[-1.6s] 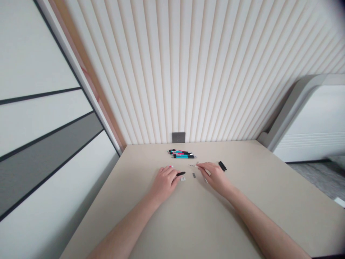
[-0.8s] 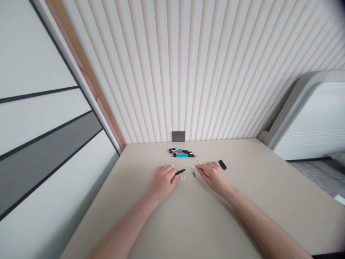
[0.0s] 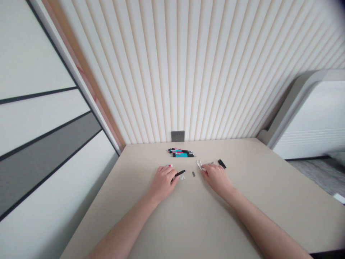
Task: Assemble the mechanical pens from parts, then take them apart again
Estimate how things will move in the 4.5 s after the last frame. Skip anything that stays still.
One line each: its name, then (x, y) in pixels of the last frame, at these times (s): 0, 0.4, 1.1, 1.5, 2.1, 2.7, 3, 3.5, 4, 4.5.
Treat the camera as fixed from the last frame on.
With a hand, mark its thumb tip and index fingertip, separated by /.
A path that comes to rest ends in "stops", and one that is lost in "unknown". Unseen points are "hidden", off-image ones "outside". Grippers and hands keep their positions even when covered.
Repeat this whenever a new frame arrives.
black pen grip section: (180, 173) (180, 173) (180, 174) (181, 174) (180, 174) (181, 175) (181, 175) (184, 179) (180, 173) (179, 174)
right hand: (204, 170)/(202, 170) (203, 170)/(201, 170) (202, 171)/(202, 175) (203, 169)/(201, 172) (202, 169)/(203, 173) (202, 170)/(202, 172) (202, 170)/(203, 173) (188, 181)/(184, 179) (196, 172)/(195, 173) (198, 173)/(196, 174)

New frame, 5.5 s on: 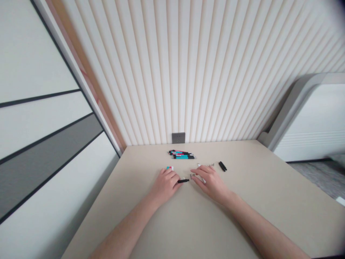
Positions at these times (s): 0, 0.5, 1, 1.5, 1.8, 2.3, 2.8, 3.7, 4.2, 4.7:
black pen grip section: (183, 181) (185, 180) (229, 158) (225, 165) stops
blue pen barrel with black clip: (181, 157) (181, 157) (181, 157) (181, 157) (181, 157) (181, 157) (181, 157) (180, 157) (181, 170) (181, 171)
black pen grip section: (191, 157) (191, 157) (191, 157) (191, 157) (191, 157) (191, 157) (191, 157) (190, 157) (193, 169) (194, 171)
left hand: (183, 183)/(178, 184) (184, 183)/(180, 181) (182, 185)/(183, 179) (178, 189)/(178, 179) (173, 193)/(176, 179) (173, 186)/(176, 181) (174, 186)/(177, 181) (170, 172)/(173, 166) (172, 173)/(173, 172) (173, 174)/(174, 172)
right hand: (194, 177)/(191, 173) (192, 181)/(190, 180) (232, 160)/(232, 165) (229, 164)/(228, 165) (227, 165)/(224, 164) (224, 159)/(222, 160) (198, 161)/(195, 159) (195, 160)/(191, 158) (199, 170)/(194, 168) (199, 168)/(200, 177)

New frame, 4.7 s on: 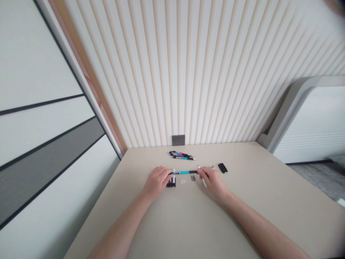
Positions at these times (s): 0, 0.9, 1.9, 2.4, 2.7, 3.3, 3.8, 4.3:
black pen grip section: (194, 172) (192, 170) (195, 169) (194, 168) stops
silver pen tip cone: hidden hidden hidden (199, 167) (200, 165) (216, 164) stops
right hand: (199, 170)/(199, 179) (198, 172)/(197, 171) (200, 168)/(198, 172) (199, 169)/(197, 167) (203, 164)/(200, 164) (219, 164)/(216, 162) (219, 165)/(213, 160) (218, 165)/(211, 160)

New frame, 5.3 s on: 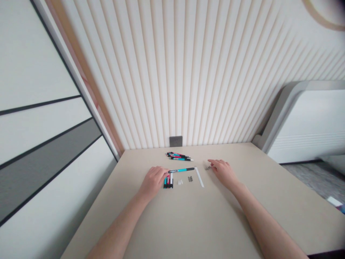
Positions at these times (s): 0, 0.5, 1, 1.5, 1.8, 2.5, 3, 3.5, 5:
black pen grip section: (190, 169) (192, 173) (193, 175) (192, 177) (192, 177) (192, 177) (193, 176) (194, 177) (194, 179)
left hand: (168, 174)/(170, 173) (169, 176)/(172, 175) (170, 178)/(173, 177) (171, 179)/(173, 176) (171, 179)/(172, 179) (171, 177)/(172, 177) (171, 178)/(172, 178) (172, 179)/(172, 179) (173, 180)/(173, 181)
right hand: (214, 166)/(209, 162) (203, 168)/(199, 166) (195, 174)/(193, 179) (193, 175)/(193, 183) (193, 176)/(192, 182) (193, 176)/(192, 178) (192, 179)/(189, 176) (192, 180)/(190, 178) (191, 179)/(187, 181)

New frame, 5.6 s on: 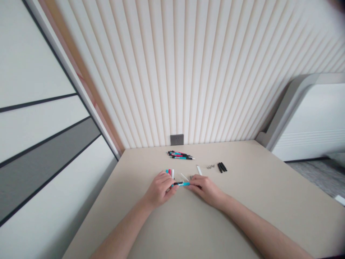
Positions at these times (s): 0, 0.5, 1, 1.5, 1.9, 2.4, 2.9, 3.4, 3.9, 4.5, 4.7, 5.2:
blue pen barrel with black clip: (181, 184) (181, 183) (178, 176) (164, 160) (158, 160) (159, 164) (163, 167) (158, 171) (160, 171) (158, 171) (160, 175) (164, 178)
black pen grip section: hidden hidden hidden (197, 198) (197, 197) (197, 195) (197, 195) (196, 193) (197, 183) hidden hidden hidden
thin white pen refill: (185, 177) (187, 173) (189, 172) (183, 192) (184, 191) (184, 190) (184, 190) (184, 186) (186, 173) (183, 176) (186, 173) (188, 173)
small white plastic pen piece: hidden hidden (189, 195) hidden hidden hidden (187, 198) (186, 195) (186, 181) stops
left hand: (177, 186)/(175, 189) (175, 183)/(173, 189) (171, 178)/(171, 182) (160, 167)/(161, 163) (156, 166)/(157, 162) (159, 167)/(158, 168) (161, 168)/(160, 169) (159, 170)/(158, 171) (160, 178)/(159, 181) (158, 176)/(160, 178) (159, 177)/(162, 179) (159, 178)/(164, 178)
right hand: (189, 186)/(188, 192) (190, 183)/(187, 185) (193, 182)/(189, 183) (189, 207)/(187, 205) (190, 201)/(189, 204) (190, 200)/(189, 203) (190, 200)/(189, 202) (190, 195)/(188, 198) (191, 182)/(188, 184) (188, 184)/(185, 185) (191, 182)/(188, 183) (193, 182)/(189, 183)

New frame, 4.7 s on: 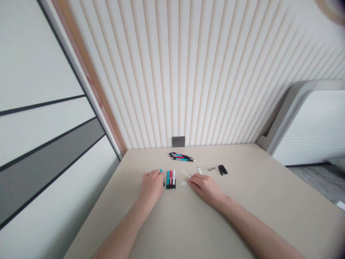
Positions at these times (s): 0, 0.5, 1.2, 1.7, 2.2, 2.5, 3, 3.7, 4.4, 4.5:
black pen grip section: hidden hidden hidden (191, 185) (185, 183) (182, 179) (180, 177) (180, 178) (183, 181) (185, 184)
thin white pen refill: (187, 174) (189, 174) (187, 173) (190, 176) (199, 175) (207, 168) (208, 175) (203, 178) stops
left hand: (160, 177)/(163, 180) (161, 178)/(165, 179) (170, 177)/(174, 175) (187, 191)/(188, 186) (185, 186)/(184, 186) (182, 182)/(182, 182) (180, 181)/(179, 182) (180, 181)/(179, 183) (181, 184)/(181, 183) (182, 186)/(182, 185)
right hand: (191, 183)/(188, 184) (193, 183)/(189, 184) (194, 182)/(187, 180) (191, 182)/(188, 180) (194, 180)/(194, 180) (203, 171)/(201, 170) (208, 173)/(202, 174) (208, 179)/(201, 179) (201, 178)/(195, 177) (194, 184)/(188, 179)

